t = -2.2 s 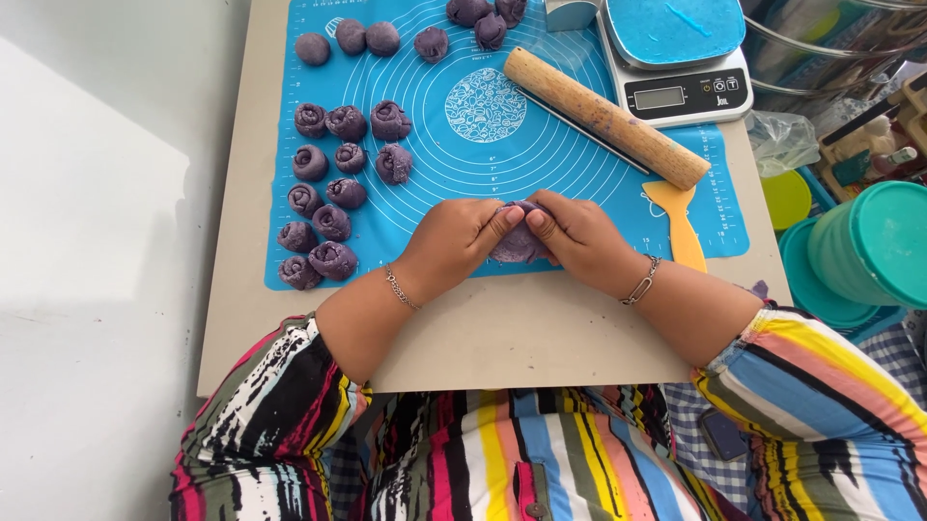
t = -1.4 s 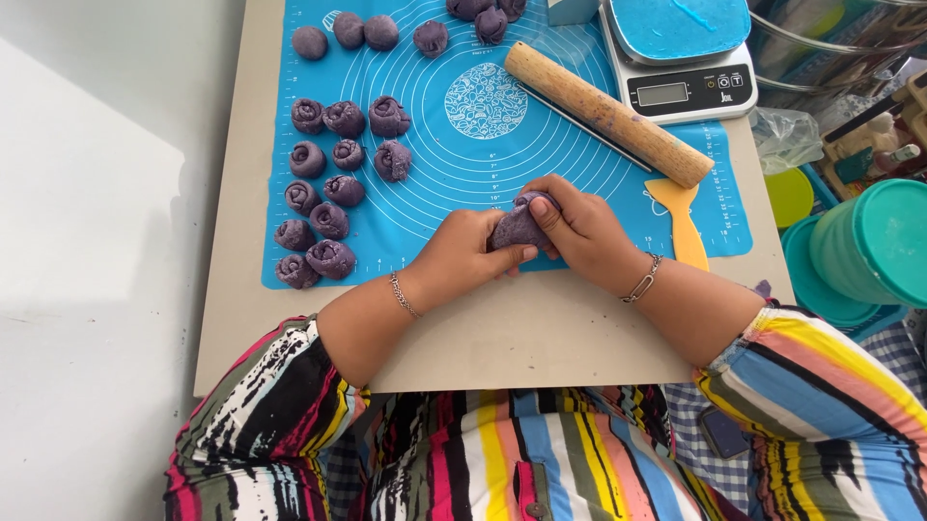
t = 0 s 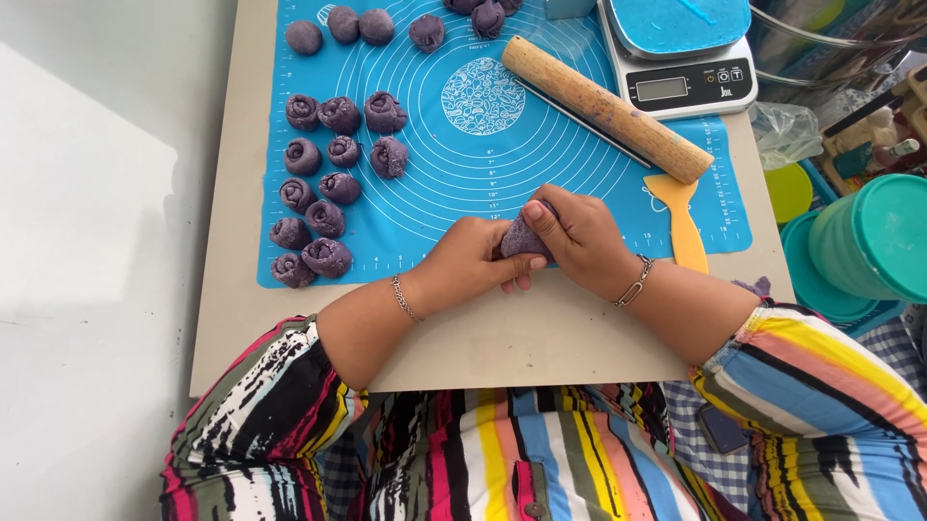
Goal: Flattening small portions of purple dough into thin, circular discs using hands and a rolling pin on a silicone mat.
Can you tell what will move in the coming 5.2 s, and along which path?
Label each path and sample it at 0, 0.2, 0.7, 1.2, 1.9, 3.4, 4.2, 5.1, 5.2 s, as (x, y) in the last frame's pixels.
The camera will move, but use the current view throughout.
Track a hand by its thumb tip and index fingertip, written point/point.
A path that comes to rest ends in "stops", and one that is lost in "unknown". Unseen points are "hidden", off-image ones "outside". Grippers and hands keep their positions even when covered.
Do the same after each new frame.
purple dough disc: (524, 234) (522, 228) (519, 213) (519, 223) (521, 214) (524, 226) (521, 211) (522, 230) (523, 231)
left hand: (542, 260)/(527, 268) (536, 255)/(520, 261) (526, 238)/(516, 229) (534, 243)/(523, 254) (534, 220)/(521, 241) (541, 256)/(522, 263) (529, 226)/(510, 235) (527, 230)/(507, 247) (528, 233)/(509, 251)
right hand: (533, 196)/(531, 222) (535, 194)/(523, 208) (525, 214)/(517, 201) (524, 214)/(505, 204) (532, 209)/(516, 198) (529, 204)/(523, 211) (533, 199)/(536, 213) (527, 202)/(518, 203) (533, 201)/(525, 207)

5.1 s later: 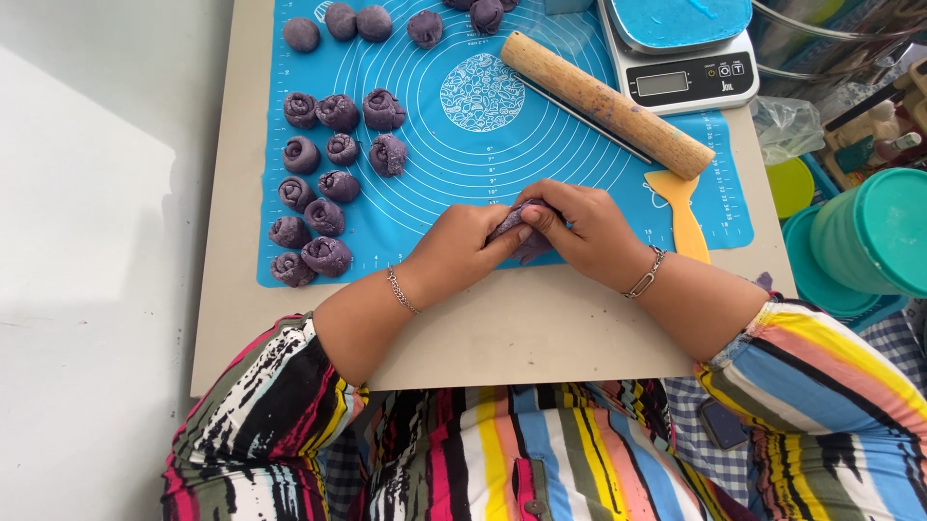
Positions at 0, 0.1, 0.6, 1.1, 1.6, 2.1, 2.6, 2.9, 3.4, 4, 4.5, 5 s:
purple dough disc: (521, 227) (523, 228) (530, 217) (522, 199) (514, 203) (517, 207) (521, 222) (529, 219) (522, 224) (524, 224) (521, 224) (512, 214)
left hand: (527, 228)/(507, 245) (528, 230)/(509, 249) (547, 258)/(528, 270) (500, 199)/(501, 230) (494, 184)/(478, 206) (511, 201)/(497, 212) (512, 212)/(501, 231) (527, 217)/(508, 237) (526, 228)/(505, 245) (531, 239)/(507, 243) (529, 238)/(515, 242) (497, 216)/(499, 220)
right hand: (527, 199)/(517, 201) (533, 198)/(524, 204) (549, 175)/(531, 194) (538, 190)/(532, 195) (531, 203)/(531, 209) (526, 207)/(528, 215) (524, 205)/(527, 209) (531, 198)/(539, 206) (525, 190)/(526, 206) (521, 208)/(524, 208) (527, 199)/(524, 209) (529, 194)/(520, 196)

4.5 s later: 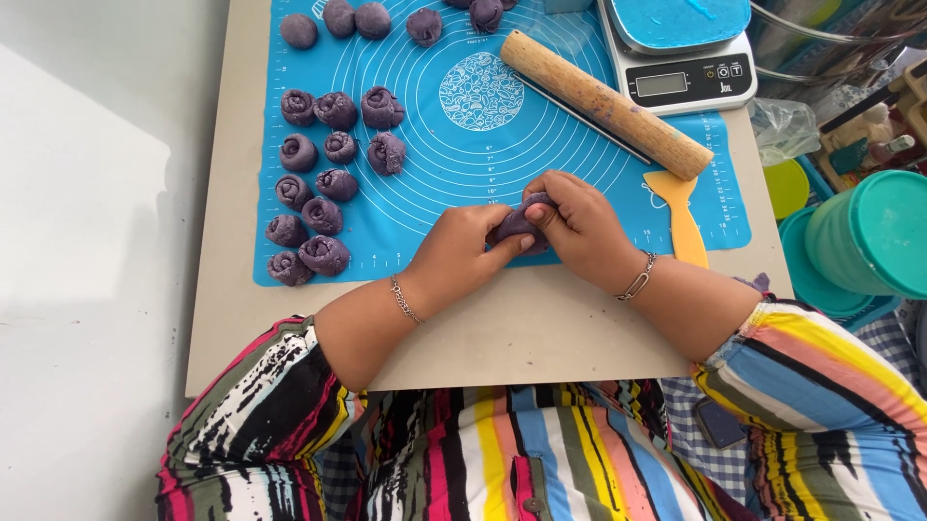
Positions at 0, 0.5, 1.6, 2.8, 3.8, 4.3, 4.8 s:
left hand: (529, 237)/(515, 241) (497, 214)/(499, 219) (528, 242)/(516, 238) (531, 226)/(517, 226) (529, 255)/(509, 252) (533, 234)/(522, 231) (517, 234)/(511, 235)
right hand: (527, 198)/(525, 208) (530, 193)/(520, 194) (545, 184)/(546, 218) (520, 211)/(541, 234) (510, 229)/(529, 239) (532, 186)/(540, 233) (533, 187)/(517, 188)

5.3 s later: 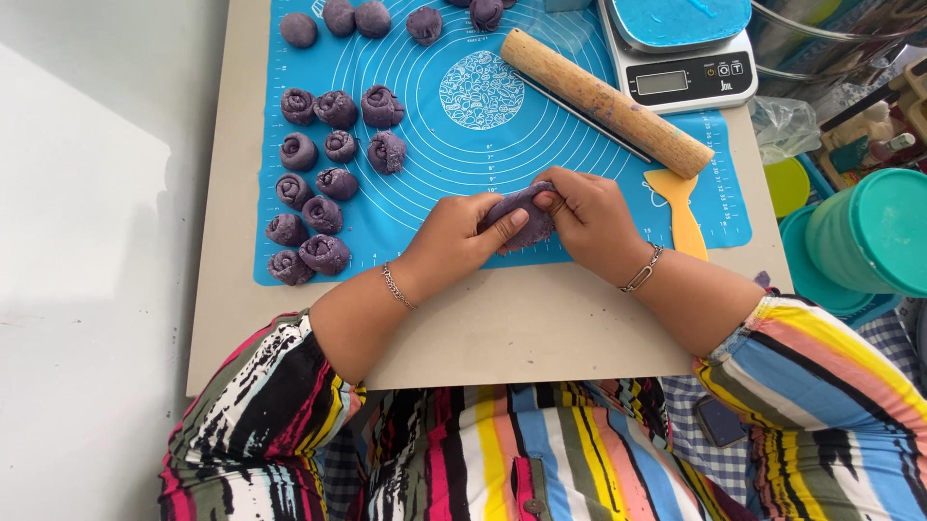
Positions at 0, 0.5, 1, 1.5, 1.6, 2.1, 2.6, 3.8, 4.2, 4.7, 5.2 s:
left hand: (525, 207)/(516, 230) (518, 208)/(508, 225) (519, 219)/(508, 232) (528, 216)/(510, 238) (528, 216)/(510, 239) (529, 215)/(513, 239) (531, 213)/(514, 238) (527, 238)/(515, 247) (525, 238)/(514, 241) (533, 230)/(523, 240) (518, 222)/(512, 234)
right hand: (537, 186)/(532, 199) (534, 189)/(514, 173) (523, 208)/(523, 211) (528, 200)/(528, 216) (529, 199)/(529, 216) (531, 199)/(535, 220) (531, 198)/(532, 217) (522, 212)/(520, 205) (531, 200)/(534, 201) (550, 185)/(541, 193) (526, 204)/(522, 191)

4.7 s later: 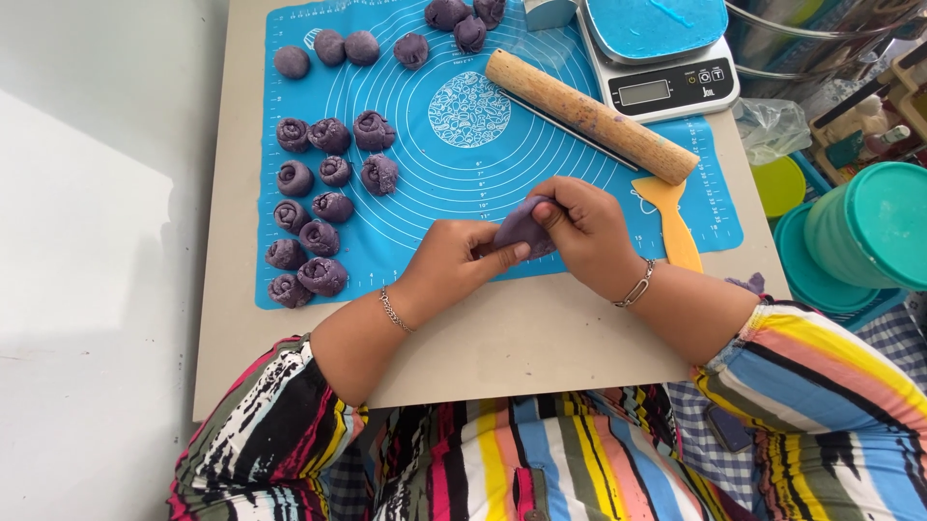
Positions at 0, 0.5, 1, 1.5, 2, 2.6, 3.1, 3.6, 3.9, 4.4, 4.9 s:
left hand: (522, 244)/(514, 254) (508, 237)/(503, 248) (515, 236)/(505, 249) (519, 245)/(507, 260) (517, 246)/(504, 260) stops
right hand: (536, 200)/(528, 208) (514, 219)/(509, 206) (517, 216)/(519, 214) (528, 204)/(522, 206) (522, 212)/(522, 208) (526, 197)/(512, 206) (513, 226)/(514, 213) stops

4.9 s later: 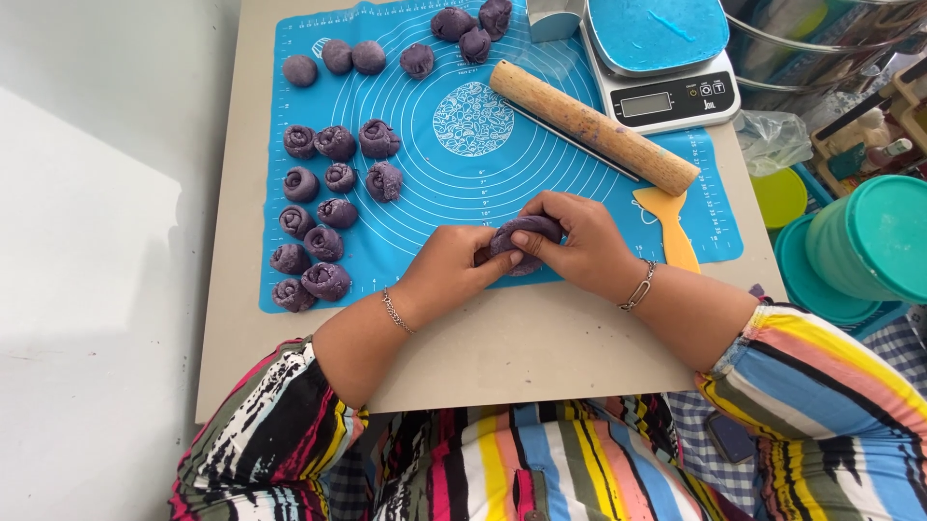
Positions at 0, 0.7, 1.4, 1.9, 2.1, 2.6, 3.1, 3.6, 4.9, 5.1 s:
purple dough disc: (524, 240) (515, 231) (514, 235) (517, 238) (516, 234) (513, 226) (514, 225) (519, 212) (506, 234) (505, 238)
left hand: (515, 249)/(499, 269) (503, 224)/(503, 230) (491, 235)/(499, 239) (519, 246)/(507, 256) (513, 238)/(506, 251) (503, 231)/(500, 235) (508, 227)/(504, 226) (513, 227)/(512, 229) (497, 223)/(501, 207) (489, 224)/(495, 223)
right hand: (513, 230)/(520, 223) (524, 213)/(525, 206) (522, 217)/(506, 215) (524, 215)/(523, 231) (523, 213)/(514, 213) (505, 249)/(517, 242) (508, 240)/(517, 244) (525, 214)/(528, 239) (515, 225)/(517, 248) (513, 224)/(512, 233)

